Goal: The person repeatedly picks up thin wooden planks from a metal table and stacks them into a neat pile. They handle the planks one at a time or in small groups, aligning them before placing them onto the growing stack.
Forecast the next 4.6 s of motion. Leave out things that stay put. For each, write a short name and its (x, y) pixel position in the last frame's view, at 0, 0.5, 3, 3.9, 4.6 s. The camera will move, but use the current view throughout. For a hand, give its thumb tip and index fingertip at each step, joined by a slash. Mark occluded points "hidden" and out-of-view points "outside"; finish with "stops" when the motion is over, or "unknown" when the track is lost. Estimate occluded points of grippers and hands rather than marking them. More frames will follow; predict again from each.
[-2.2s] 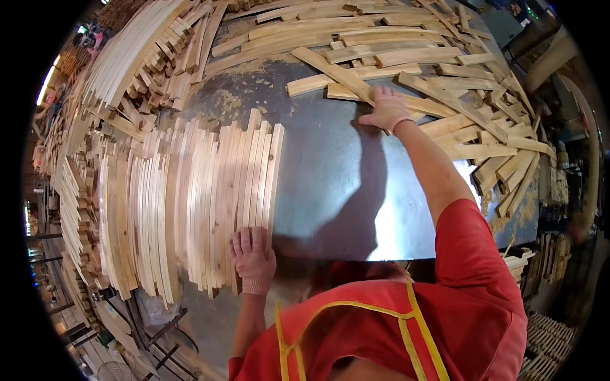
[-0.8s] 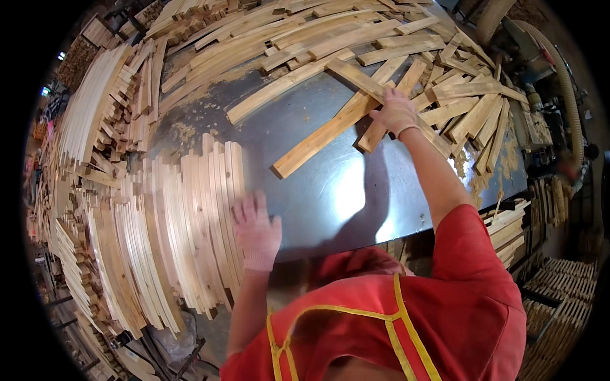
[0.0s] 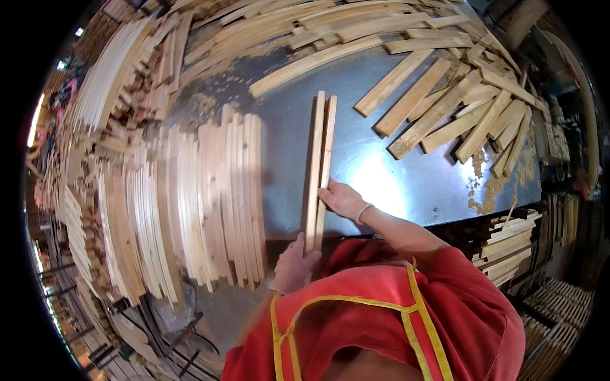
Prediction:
bundle of pale wooden planks: (234, 195) (234, 195) (234, 195) (269, 201) (270, 202)
thin wooden plank: (326, 167) (266, 185) hidden hidden hidden
thin wooden plank: (314, 170) (258, 185) hidden hidden hidden
thin wooden plank: (434, 114) (434, 114) (403, 149) hidden hidden
left hand: (317, 255)/(300, 234) (303, 257)/(283, 230) (367, 215)/(360, 182) (268, 275)/(257, 272) (219, 244)/(215, 232)
right hand: (317, 189)/(326, 183) (350, 144)/(347, 128) (404, 127)/(405, 116) (301, 180)/(293, 170) (305, 210)/(294, 194)

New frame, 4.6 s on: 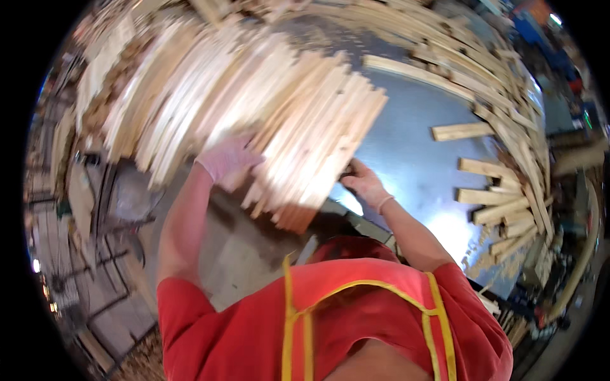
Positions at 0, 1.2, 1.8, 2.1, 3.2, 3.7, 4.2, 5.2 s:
bundle of pale wooden planks: (319, 152) (321, 147) (349, 158) (348, 154) (330, 146) (325, 139) (318, 139) (297, 133)
left hand: (257, 151)/(257, 141) (214, 184)/(192, 170) (292, 226)/(291, 222) (331, 148)/(304, 136) (280, 146)/(289, 128) (337, 193)/(338, 163) (324, 194)/(322, 166) (220, 179)/(228, 179)
right hand: (346, 178)/(342, 160) (490, 95)/(492, 87) (374, 141)/(384, 135) (372, 144)/(380, 136) (358, 176)/(374, 152) (364, 159)/(368, 143) (486, 206)/(495, 211) (370, 157)/(384, 150)

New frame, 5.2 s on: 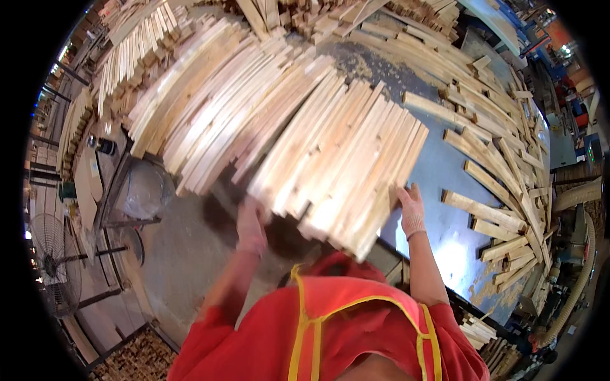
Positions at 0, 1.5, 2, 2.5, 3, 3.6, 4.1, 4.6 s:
bundle of pale wooden planks: (338, 162) (366, 101) outside outside outside stops
thin wooden plank: hidden hidden hidden hidden hidden (462, 152) (404, 123) (296, 119)
left hand: (250, 199)/(257, 199) (313, 147)/(295, 112) outside outside/(264, 2) (237, 8)/(238, 10) (264, 160)/(268, 138) (283, 159)/(282, 135) (275, 159)/(281, 135)
right hand: (399, 189)/(409, 183) (410, 150)/(410, 146) outside outside (395, 38)/(394, 35) (465, 174)/(475, 160) (404, 146)/(406, 143) (345, 149)/(345, 146)

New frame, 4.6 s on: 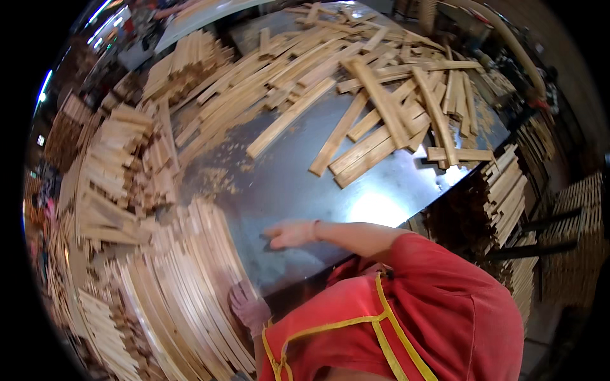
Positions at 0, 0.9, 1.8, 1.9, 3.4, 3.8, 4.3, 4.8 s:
thin wooden plank: (379, 100) (309, 124) (237, 253) (237, 253) hidden hidden hidden hidden
thin wooden plank: (434, 112) (424, 119) (243, 251) (243, 251) hidden hidden hidden hidden
thin wooden plank: (338, 131) (338, 131) (338, 131) (338, 131) (228, 240) hidden hidden hidden
thin wooden plank: hidden hidden hidden hidden (259, 246) (249, 238) hidden hidden
left hand: (258, 295)/(241, 282) (317, 185)/(288, 164) (273, 293)/(247, 285) (270, 294)/(244, 286) (272, 300)/(251, 284) (253, 253)/(240, 237) (234, 301)/(209, 295) (200, 322)/(184, 327)
right hand: (275, 244)/(272, 239) (426, 135)/(430, 123) (273, 292)/(268, 283) (273, 277)/(266, 269) (275, 272)/(277, 261) (283, 254)/(274, 250) (328, 120)/(314, 102) (331, 144)/(313, 126)

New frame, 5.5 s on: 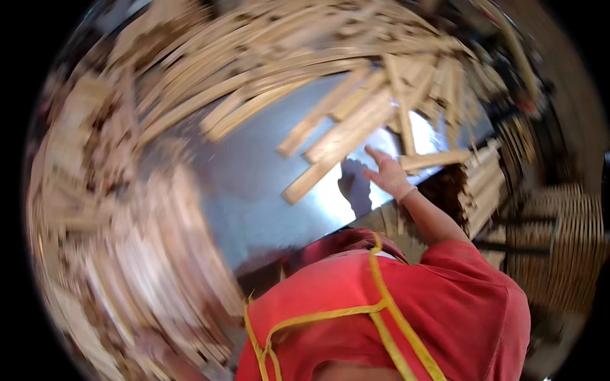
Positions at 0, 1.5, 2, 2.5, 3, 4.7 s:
thin wooden plank: (322, 110) (322, 110) (322, 110) (320, 112) (324, 130) (355, 109)
thin wooden plank: hidden (356, 120) (351, 121) (324, 154) (324, 154) (342, 144)
thin wooden plank: (398, 103) (398, 103) (398, 103) (417, 56) (417, 82) (386, 110)
left hand: (144, 329)/(133, 329) (252, 271)/(227, 263) (281, 220)/(262, 198) (288, 163)/(282, 137) (298, 200)/(283, 171) (346, 169)/(331, 154)
right hand: (366, 170)/(370, 147) (240, 249)/(242, 221) (352, 125)/(355, 118) (386, 122)/(400, 107) (375, 133)/(380, 117) (352, 151)/(344, 148)

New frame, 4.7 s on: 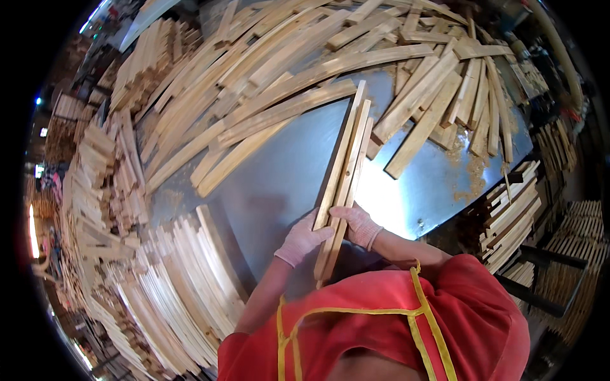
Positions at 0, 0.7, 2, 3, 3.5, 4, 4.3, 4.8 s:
thin wooden plank: (341, 154) (263, 221) hidden hidden hidden hidden hidden hidden
thin wooden plank: (349, 171) (286, 208) hidden hidden hidden hidden hidden hidden
thin wooden plank: (354, 186) (293, 241) (241, 206) (238, 257) hidden hidden hidden hidden
thin wooden plank: hidden hidden (336, 179) (250, 252) (247, 268) (247, 268) (247, 268) hidden
thin wooden plank: hidden hidden (378, 177) (378, 177) (378, 177) (308, 214) (276, 252) (241, 263)
thin wooden plank: hidden hidden hidden (385, 130) (388, 126) (339, 173) (278, 257) (251, 261)
left hand: (329, 228)/(319, 205) (285, 278)/(263, 262) (325, 261)/(303, 235) (275, 302)/(251, 295) (309, 283)/(288, 266) (318, 292)/(301, 277) (304, 305)/(285, 294) (278, 295)/(259, 283)
right hand: (336, 208)/(333, 197) (297, 255)/(295, 249) (329, 232)/(309, 223) (296, 311)/(282, 292) (390, 130)/(374, 114) (326, 162)/(328, 148) (274, 246)/(283, 236) (368, 135)/(362, 117)

